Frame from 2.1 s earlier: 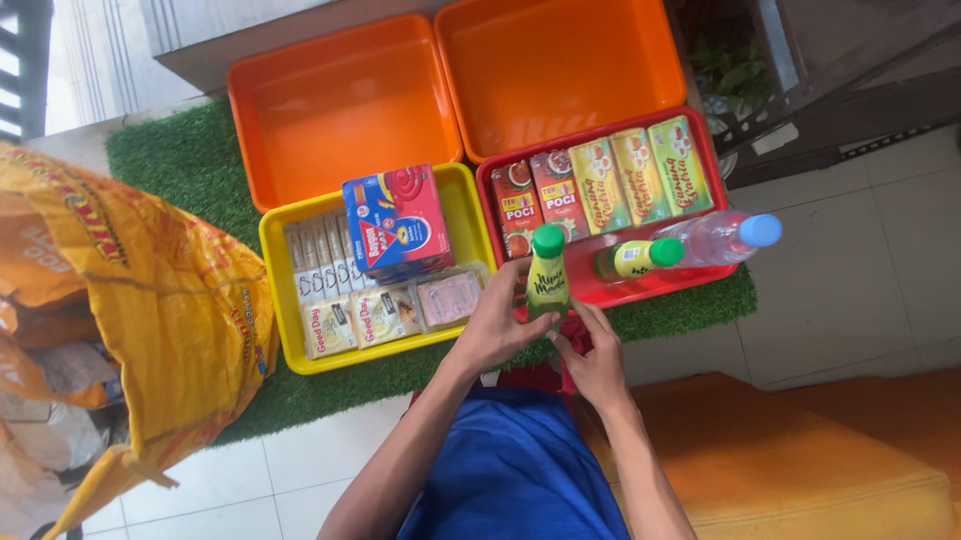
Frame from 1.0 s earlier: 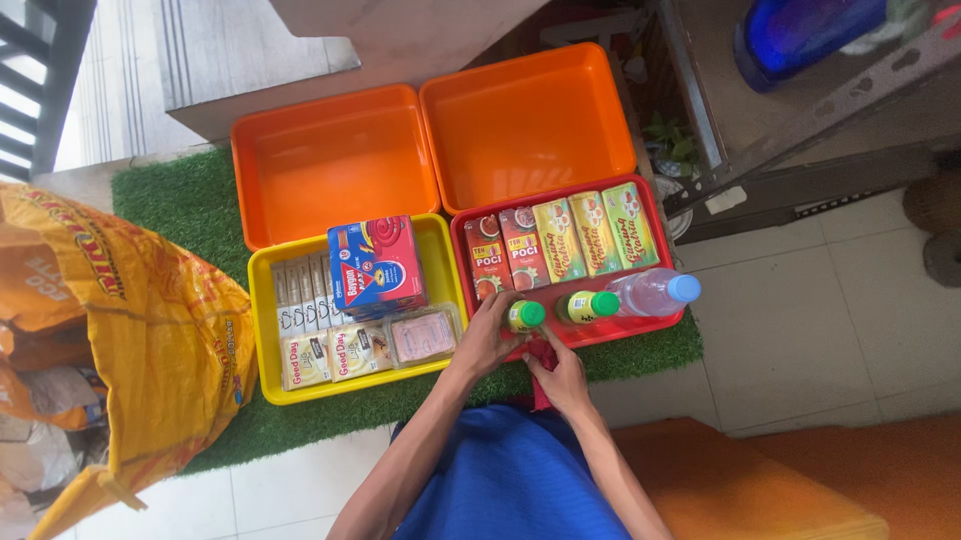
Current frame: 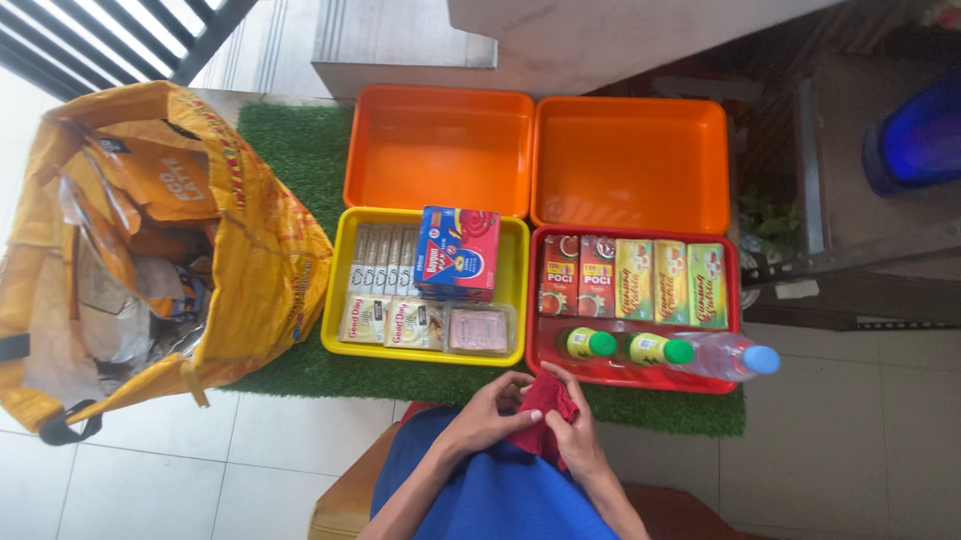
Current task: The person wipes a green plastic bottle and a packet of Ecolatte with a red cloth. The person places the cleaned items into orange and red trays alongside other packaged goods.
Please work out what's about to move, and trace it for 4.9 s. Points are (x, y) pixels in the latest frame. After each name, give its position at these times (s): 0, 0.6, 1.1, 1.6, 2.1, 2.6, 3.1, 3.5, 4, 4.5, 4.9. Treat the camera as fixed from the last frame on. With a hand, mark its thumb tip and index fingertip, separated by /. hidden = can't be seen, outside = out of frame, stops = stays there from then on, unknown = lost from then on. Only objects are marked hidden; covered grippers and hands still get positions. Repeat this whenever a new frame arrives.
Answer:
red cloth: (544, 411) (382, 383) (407, 294) (335, 312) (148, 326) (203, 321) (138, 341) (208, 263) (233, 260) (220, 230) (114, 200)
orange and blue Ecolatte pouch: (165, 177) (165, 177) (165, 177) (165, 177) (165, 177) (165, 177) (165, 177) (165, 177) (180, 176) (177, 165) (69, 140)
orange and blue Ecolatte pouch: (102, 202) (102, 202) (102, 202) (102, 202) (101, 255) (147, 244) (61, 263) (126, 254) (110, 255) stops
clear and silver foil pouch: (108, 300) (108, 300) (108, 300) (108, 300) (122, 277) (164, 259) (151, 263) (159, 272) (160, 271) (148, 269) (110, 265)
left hand: (538, 416)/(537, 383) (352, 377)/(354, 354) (138, 405)/(174, 376) (113, 325)/(83, 299) (104, 324)/(65, 292) (126, 314)/(72, 295) (79, 324)/(55, 314) (97, 332)/(74, 323) (103, 328)/(84, 321) (98, 326)/(72, 317) (86, 318)/(43, 301)
right hand: (547, 414)/(543, 366) (403, 366)/(409, 344) (421, 276)/(424, 262) (323, 248)/(310, 269) (89, 289)/(127, 281) (158, 271)/(193, 288) (85, 319)/(106, 311) (163, 252)/(144, 234) (194, 236)/(164, 178) (167, 173)/(183, 173) (51, 132)/(66, 125)

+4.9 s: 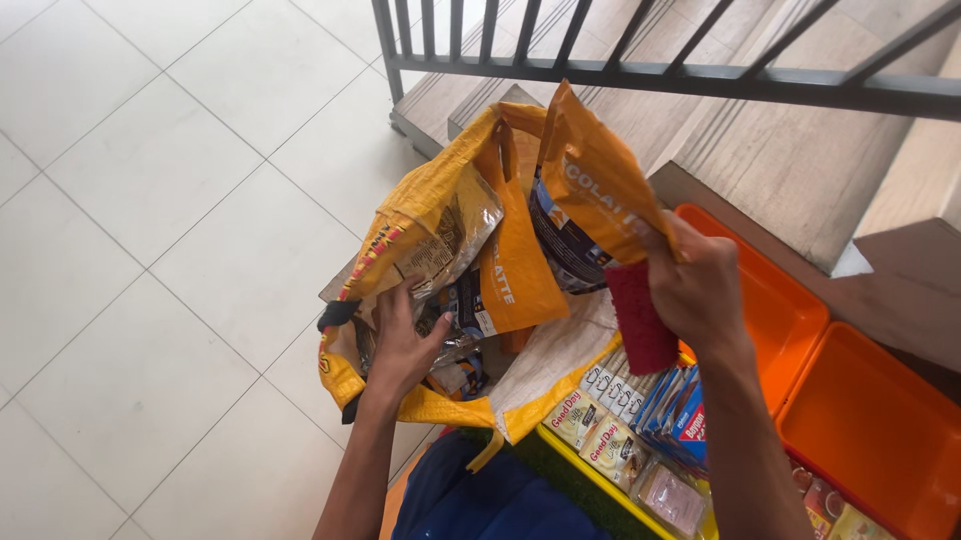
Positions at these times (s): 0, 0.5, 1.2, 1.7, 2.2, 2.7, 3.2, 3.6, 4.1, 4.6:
red cloth: (641, 315) outside outside outside outside outside outside outside (753, 522) outside
orange and blue Ecolatte pouch: (592, 195) (728, 416) (667, 526) outside outside outside outside outside outside (688, 538)
clear and silver foil pouch: (447, 243) (410, 259) stops
left hand: (450, 318)/(421, 275) (572, 489)/(611, 383) (619, 537)/(624, 508) outside outside outside (654, 521)/(676, 525) (646, 505)/(666, 516) (651, 502)/(673, 501) (635, 469)/(664, 482)
right hand: (640, 224)/(636, 209) (853, 433)/(874, 390) outside outside outside outside outside outside/(779, 531) outside/(744, 498) outside

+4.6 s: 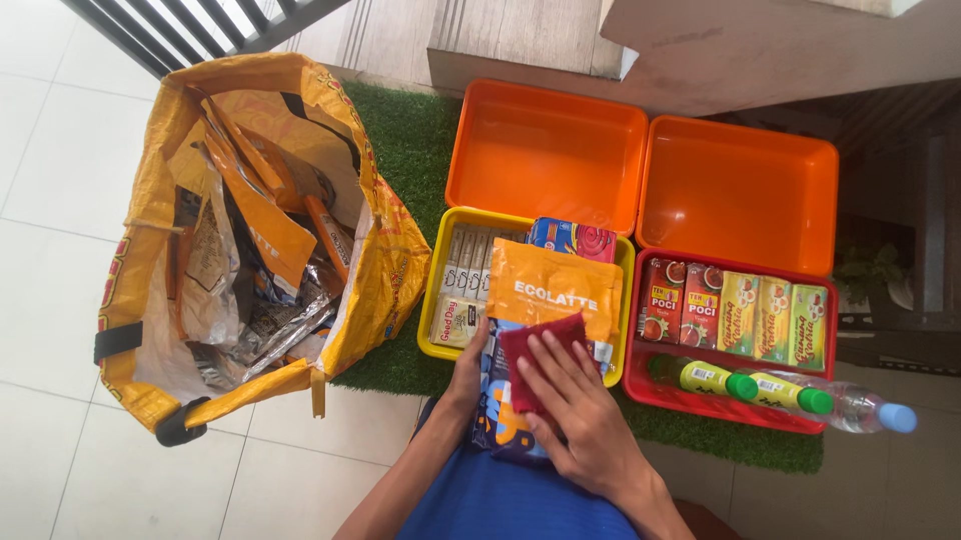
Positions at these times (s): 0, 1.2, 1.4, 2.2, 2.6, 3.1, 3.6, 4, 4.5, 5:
red cloth: (542, 359) (566, 315) (553, 371) (561, 357) (566, 312) (550, 306) (533, 365) (532, 331) (538, 333) (536, 325)
orange and blue Ecolatte pouch: (544, 348) (527, 317) (520, 301) (525, 294) (549, 314) (565, 326) (537, 306) (538, 300) (536, 296) (542, 301)
left hand: (482, 321)/(523, 317) (468, 290)/(516, 284) (456, 283)/(502, 272) (459, 276)/(505, 264) (493, 287)/(537, 281) (501, 292)/(557, 288) (477, 275)/(533, 273) (490, 276)/(534, 275) (485, 279)/(531, 278) (493, 283)/(539, 283)
right hand: (530, 415)/(526, 358) (541, 380)/(553, 308) (531, 455)/(540, 366) (533, 435)/(543, 351) (531, 383)/(541, 309) (521, 367)/(525, 302) (507, 438)/(507, 375) (502, 400)/(506, 342) (504, 400)/(511, 341) (504, 384)/(510, 328)

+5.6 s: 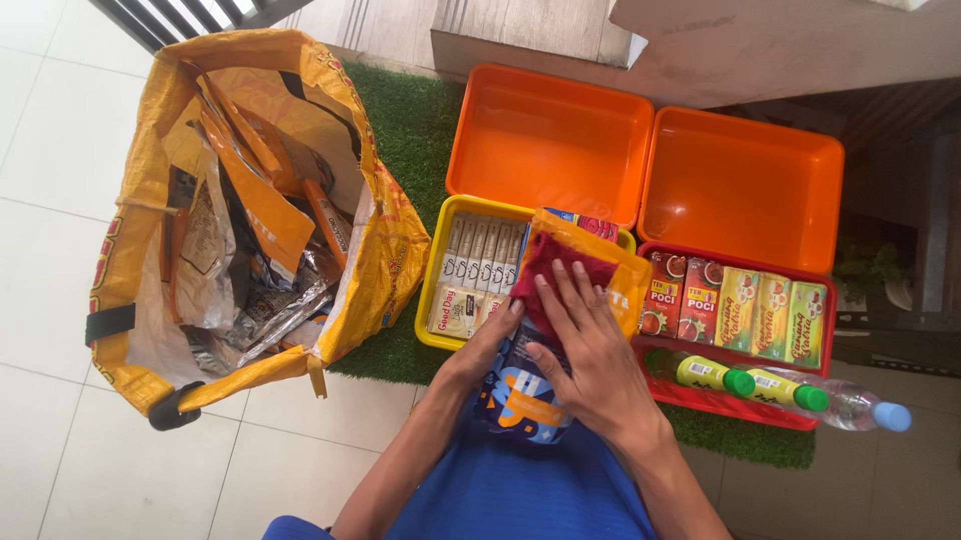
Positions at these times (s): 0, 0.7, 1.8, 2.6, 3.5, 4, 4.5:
red cloth: (560, 280) (587, 268) (587, 283) (569, 308) (520, 309) (519, 236) (506, 256)
orange and blue Ecolatte pouch: (559, 328) (548, 342) (532, 337) (530, 320) (535, 298) (534, 271) (533, 247)
left hand: (517, 300)/(543, 290) (520, 309)/(539, 290) (488, 296)/(518, 295) (481, 282)/(516, 284) (480, 258)/(516, 254) (479, 220)/(529, 229) (474, 210)/(530, 219)
right hand: (525, 344)/(545, 273) (553, 327)/(575, 272) (565, 330)/(581, 279) (543, 369)/(559, 305) (502, 374)/(508, 316) (497, 290)/(508, 234) (483, 316)/(493, 255)

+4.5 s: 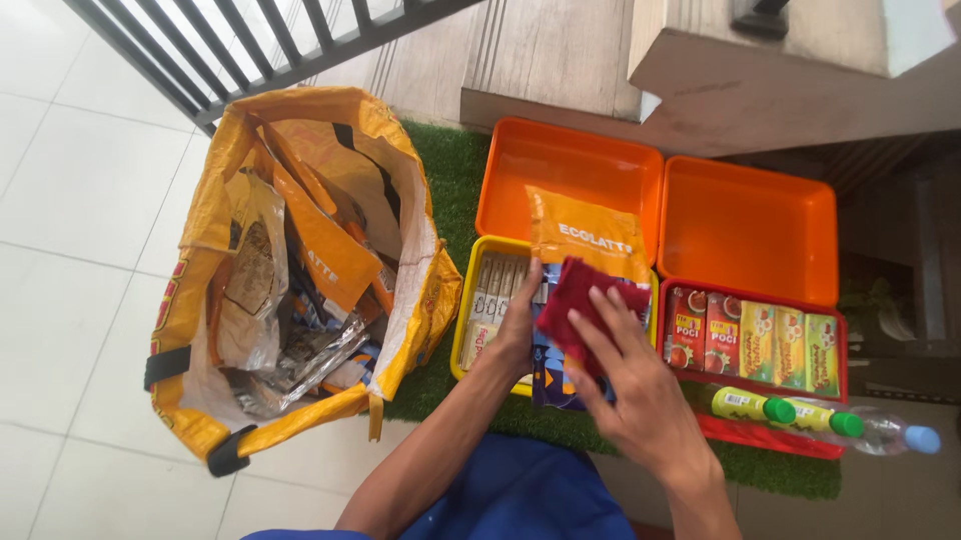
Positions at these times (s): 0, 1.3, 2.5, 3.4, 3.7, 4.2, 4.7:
red cloth: (589, 310) (630, 443) (664, 401) (666, 442) (646, 376) (602, 373) (615, 416)
orange and blue Ecolatte pouch: (589, 297) (594, 363) (583, 376) (567, 362) (582, 367) (587, 351) (577, 351)
left hand: (532, 263)/(582, 270) (546, 333)/(590, 330) (523, 371)/(563, 349) (506, 352)/(543, 329) (524, 349)/(571, 333) (531, 337)/(572, 324) (526, 326)/(570, 316)
right hand: (568, 369)/(575, 310) (627, 516)/(611, 456) (658, 482)/(659, 403) (654, 524)/(653, 447) (627, 449)/(629, 383) (576, 438)/(576, 382) (596, 496)/(596, 439)

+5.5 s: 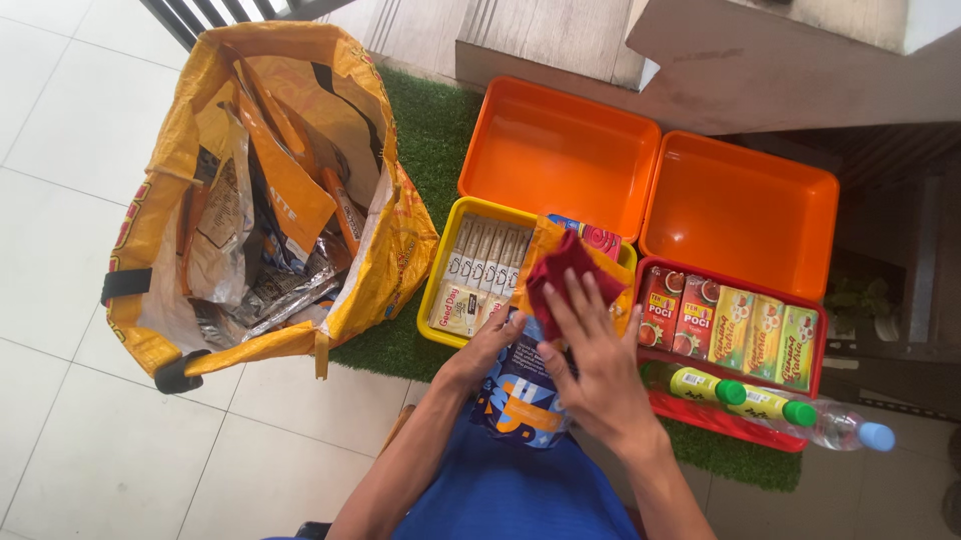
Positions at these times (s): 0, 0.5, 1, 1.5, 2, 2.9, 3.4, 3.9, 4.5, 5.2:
red cloth: (571, 282) (592, 294) (594, 299) (563, 336) (583, 333) (623, 350) (589, 335) (572, 343) (562, 322) (572, 283)
left hand: (522, 314)/(537, 296) (512, 320)/(525, 300) (500, 311)/(508, 297) (504, 302)/(520, 287) (570, 319)/(562, 266) (531, 356)/(544, 341) (540, 381)/(539, 332) (532, 374)/(530, 322) (535, 375)/(533, 317) (552, 380)/(556, 308)
right hand: (540, 344)/(551, 284) (573, 338)/(577, 290) (591, 345)/(598, 298) (536, 400)/(546, 340) (566, 347)/(573, 308) (605, 357)/(601, 340) (581, 381)/(578, 334) (566, 389)/(563, 342) (551, 373)/(548, 328) (562, 325)/(558, 286)

